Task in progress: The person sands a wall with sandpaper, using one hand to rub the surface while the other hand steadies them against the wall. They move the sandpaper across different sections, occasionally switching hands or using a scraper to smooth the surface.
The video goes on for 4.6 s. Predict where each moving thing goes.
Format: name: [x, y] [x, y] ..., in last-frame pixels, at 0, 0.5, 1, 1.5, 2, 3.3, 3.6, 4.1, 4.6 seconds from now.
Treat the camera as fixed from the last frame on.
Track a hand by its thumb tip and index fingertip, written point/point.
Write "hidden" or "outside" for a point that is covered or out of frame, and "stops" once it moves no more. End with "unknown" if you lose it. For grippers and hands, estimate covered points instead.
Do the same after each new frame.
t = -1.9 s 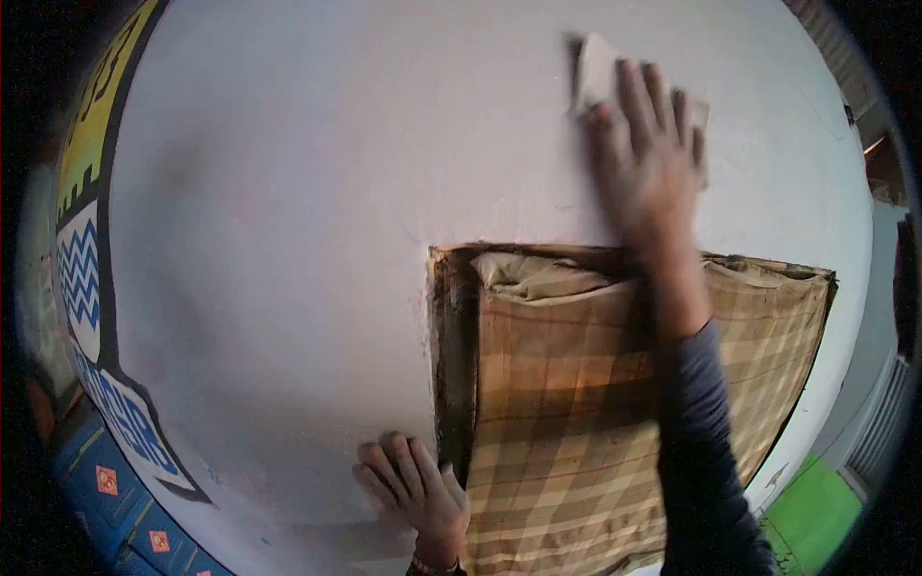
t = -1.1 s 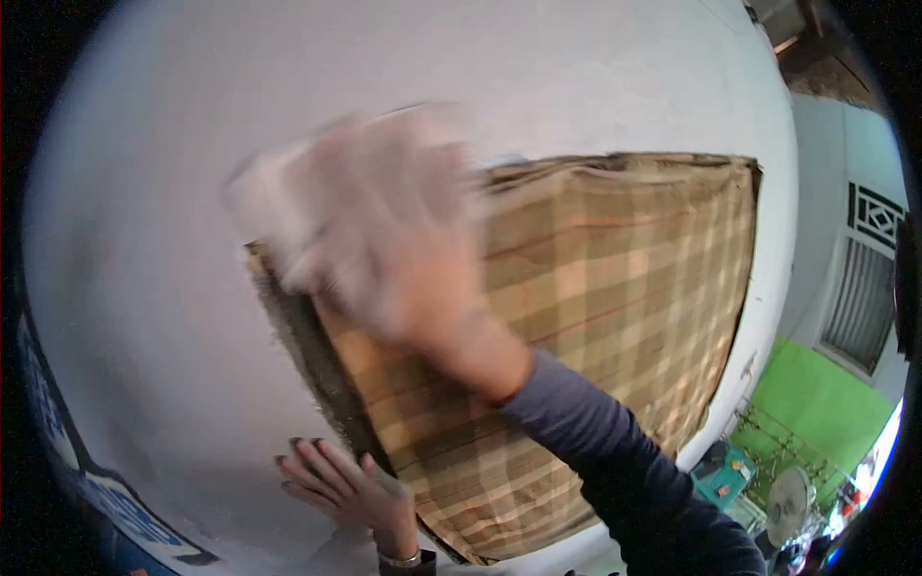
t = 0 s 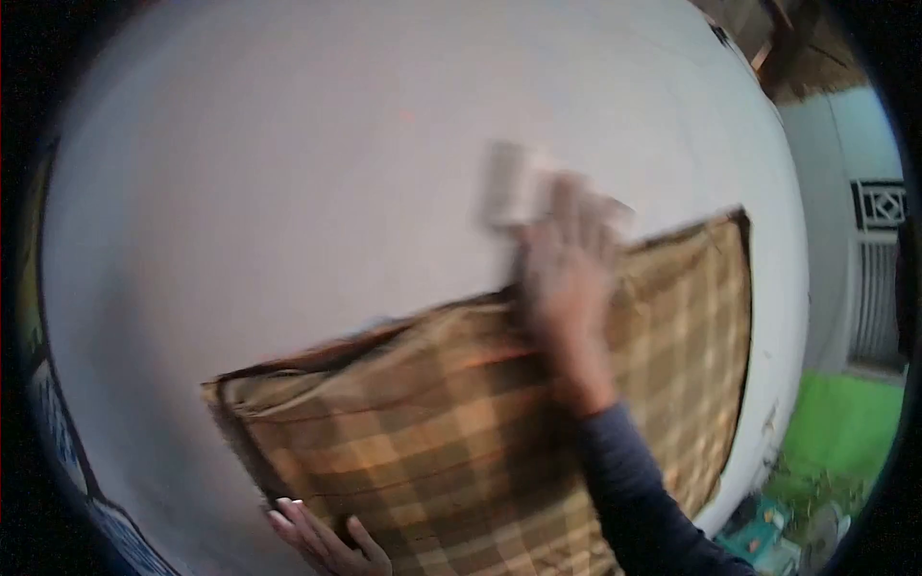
off-white sandpaper sheet: [565, 206] [481, 262] [595, 199] [594, 174] [215, 401] [154, 337] [156, 236] [176, 398] [259, 491]
left hand: [365, 522]/[309, 498] [392, 517]/[326, 501] [442, 550]/[402, 522] [460, 546]/[415, 521] outside/[413, 549] [353, 553]/[313, 549] [354, 555]/[321, 554] [349, 552]/[308, 547] [341, 573]/[304, 562]
right hand: [533, 228]/[547, 194] [480, 291]/[461, 229] [582, 218]/[584, 173] [567, 201]/[574, 167] [223, 436]/[190, 395] [158, 380]/[122, 337] [154, 276]/[128, 239] [174, 384]/[151, 356] [277, 504]/[241, 497]

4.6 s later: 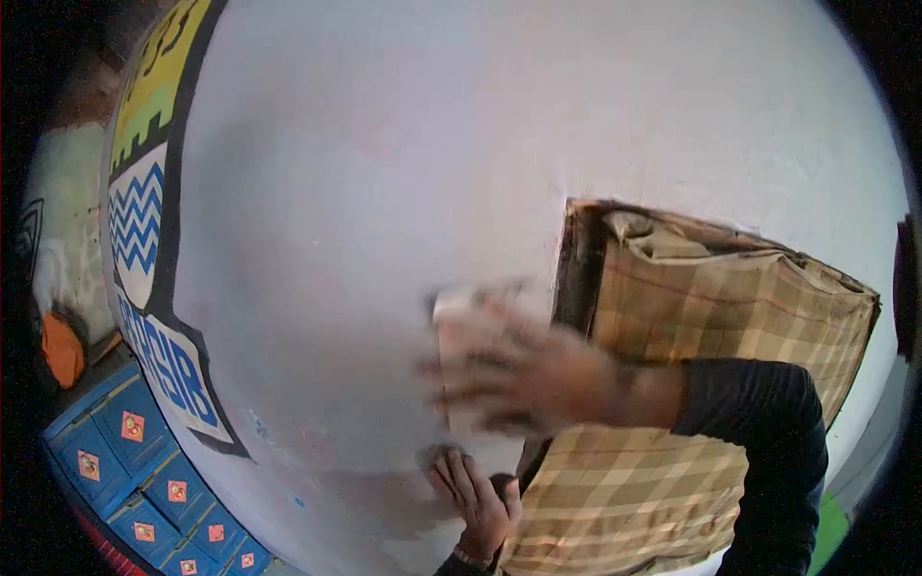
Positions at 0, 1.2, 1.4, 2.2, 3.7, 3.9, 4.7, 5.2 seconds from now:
off-white sandpaper sheet: [483, 360] [506, 326] [482, 426] [479, 453] [495, 418] [544, 214] [353, 291] [384, 446]
left hand: [514, 480]/[467, 457] [516, 499]/[454, 460] [510, 510]/[448, 465] [492, 513]/[439, 486] [404, 328]/[400, 269] [372, 375]/[351, 323] [323, 415]/[298, 378] [315, 422]/[295, 381]
right hand: [497, 381]/[453, 361] [486, 397]/[445, 351] [500, 455]/[449, 432] [464, 496]/[427, 457] [503, 468]/[464, 453] [538, 323]/[524, 330] [350, 350]/[313, 311] [417, 483]/[395, 478]

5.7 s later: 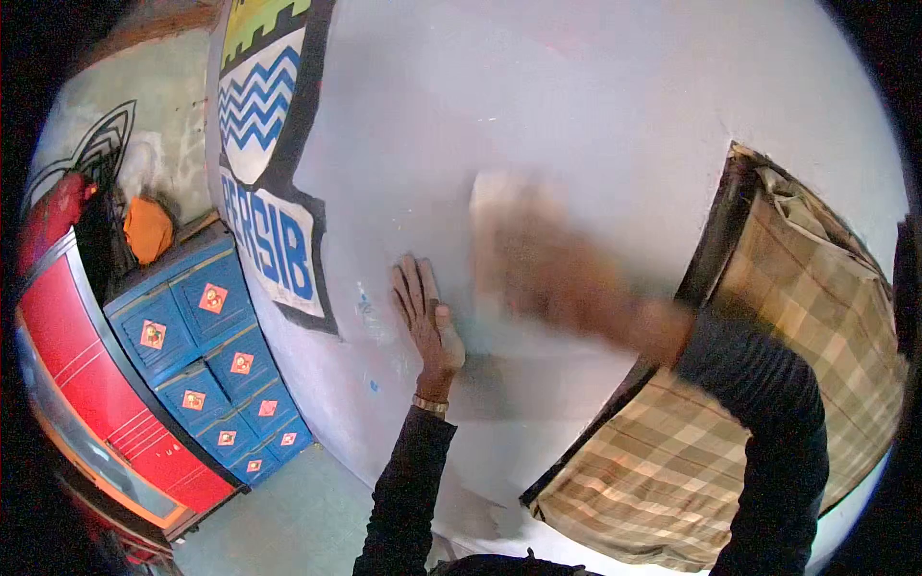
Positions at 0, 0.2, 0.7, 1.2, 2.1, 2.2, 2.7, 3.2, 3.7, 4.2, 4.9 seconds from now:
off-white sandpaper sheet: [516, 242] [542, 204] [500, 304] [456, 186] [438, 248] [434, 352] [468, 363] [491, 372] [509, 398] [527, 450] [598, 361]
left hand: [441, 300]/[418, 256] [467, 299]/[440, 246] [461, 311]/[450, 253] [421, 333]/[407, 289] [405, 358]/[391, 327] [411, 362]/[399, 328] [434, 354]/[418, 313] unknown
right hand: [517, 270]/[494, 227] [521, 239]/[504, 200] [505, 291]/[480, 265] [441, 264]/[415, 236] [422, 291]/[402, 251] [443, 386]/[419, 359] [469, 390]/[448, 363] [492, 394]/[465, 373] [518, 415]/[491, 395] [527, 459]/[508, 436] [560, 398]/[553, 360]

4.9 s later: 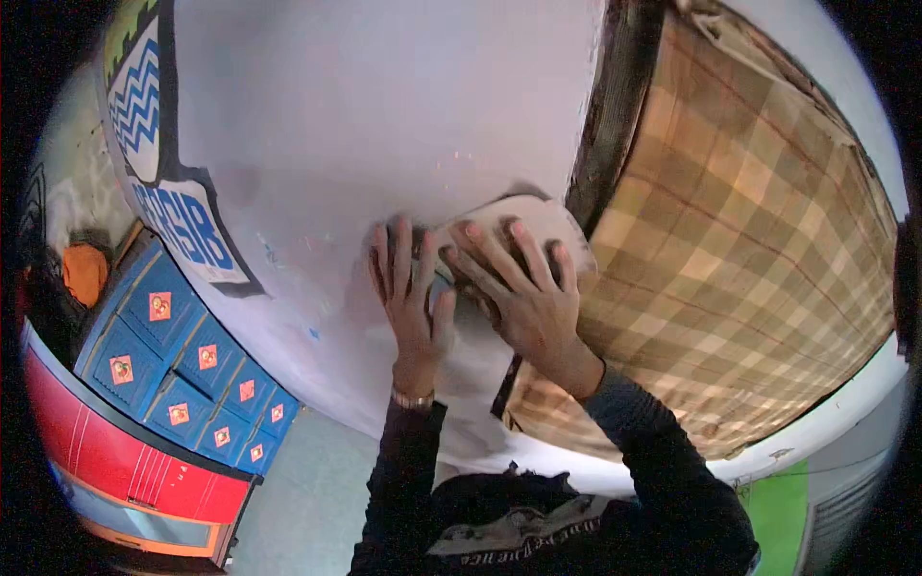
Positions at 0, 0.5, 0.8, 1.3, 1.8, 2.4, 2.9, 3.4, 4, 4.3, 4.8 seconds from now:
off-white sandpaper sheet: [514, 252] [521, 170] [523, 200] [562, 74] outside hidden [802, 18] hidden hidden hidden hidden
left hand: [451, 288]/[432, 232] [453, 262]/[431, 198] [472, 194]/[445, 127] [513, 25]/outside unknown
right hand: [481, 302]/[458, 261] [493, 258]/[458, 202] [489, 275]/[476, 229] [503, 160]/[486, 79] outside unknown

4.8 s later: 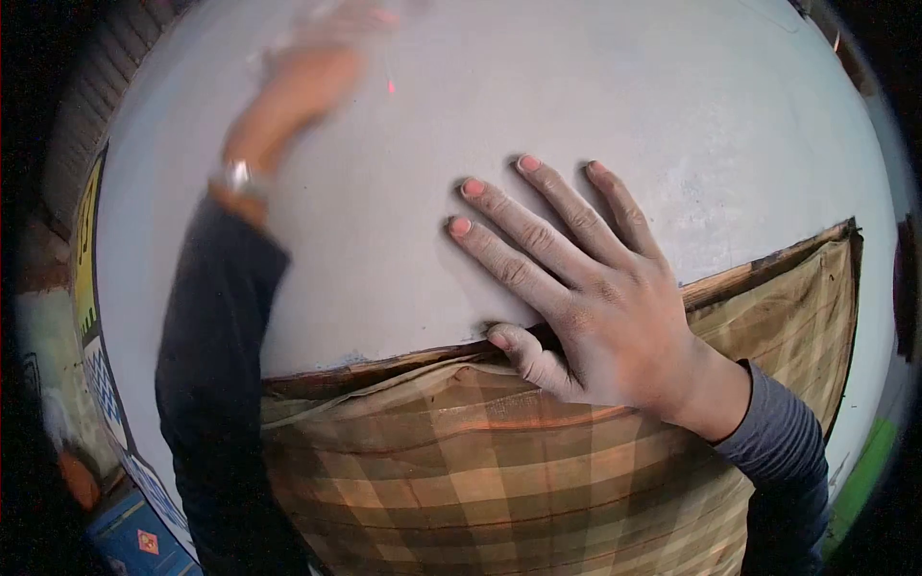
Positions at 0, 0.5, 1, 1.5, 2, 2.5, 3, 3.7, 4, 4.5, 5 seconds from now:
off-white sandpaper sheet: [331, 36] [326, 61] [245, 48] [297, 43] [294, 148] [132, 207] [159, 248] [162, 291] [267, 272] [302, 220] [320, 236]
left hand: [369, 23]/[346, 21] [374, 79]/[373, 28] [273, 36]/[273, 18] [305, 67]/[332, 37] [303, 180]/[324, 131] [161, 196]/[165, 168] [185, 267]/[180, 234] [192, 312]/[165, 259] [312, 308]/[288, 225] [364, 259]/[335, 164] [380, 282]/[354, 187]
right hand: [503, 329]/[463, 222] [513, 332]/[464, 222] [511, 356]/[468, 250] [533, 387]/[480, 290] [527, 392]/[483, 302] [509, 403]/[502, 306] [403, 394]/[427, 285] [379, 409]/[386, 316] [395, 331]/[406, 223] [440, 399]/[450, 290] [507, 422]/[521, 322]

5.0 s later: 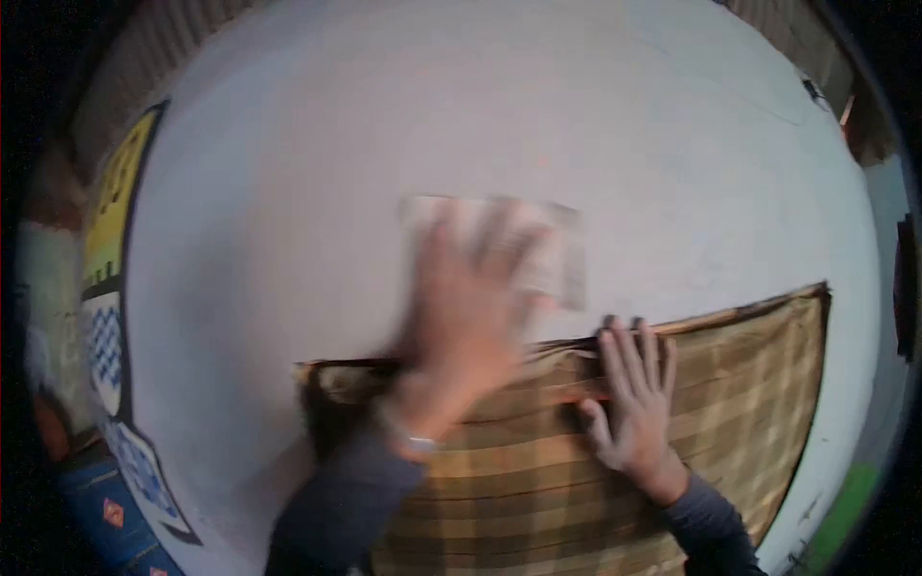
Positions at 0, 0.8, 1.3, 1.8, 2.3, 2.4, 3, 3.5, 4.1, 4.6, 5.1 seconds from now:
off-white sandpaper sheet: [494, 252] [589, 255] [606, 302] [680, 275] [768, 248] [752, 244] [657, 241] [641, 172] [732, 110] [709, 124] [746, 203]
left hand: [534, 290]/[531, 226] [612, 304]/[587, 219] [555, 324]/[530, 237] [564, 348]/[525, 248] [568, 344]/[535, 242] [569, 346]/[538, 245] [569, 341]/[535, 251] [567, 344]/[543, 253] stops
right hand: [586, 398]/[606, 328] [583, 288]/[584, 214] [575, 348]/[568, 284] [637, 319]/[642, 247] [740, 237]/[748, 201] [718, 238]/[731, 201] [617, 282]/[615, 210] [611, 197]/[605, 136] [709, 103]/[706, 79] [666, 110]/[676, 82] [723, 205]/[729, 168]

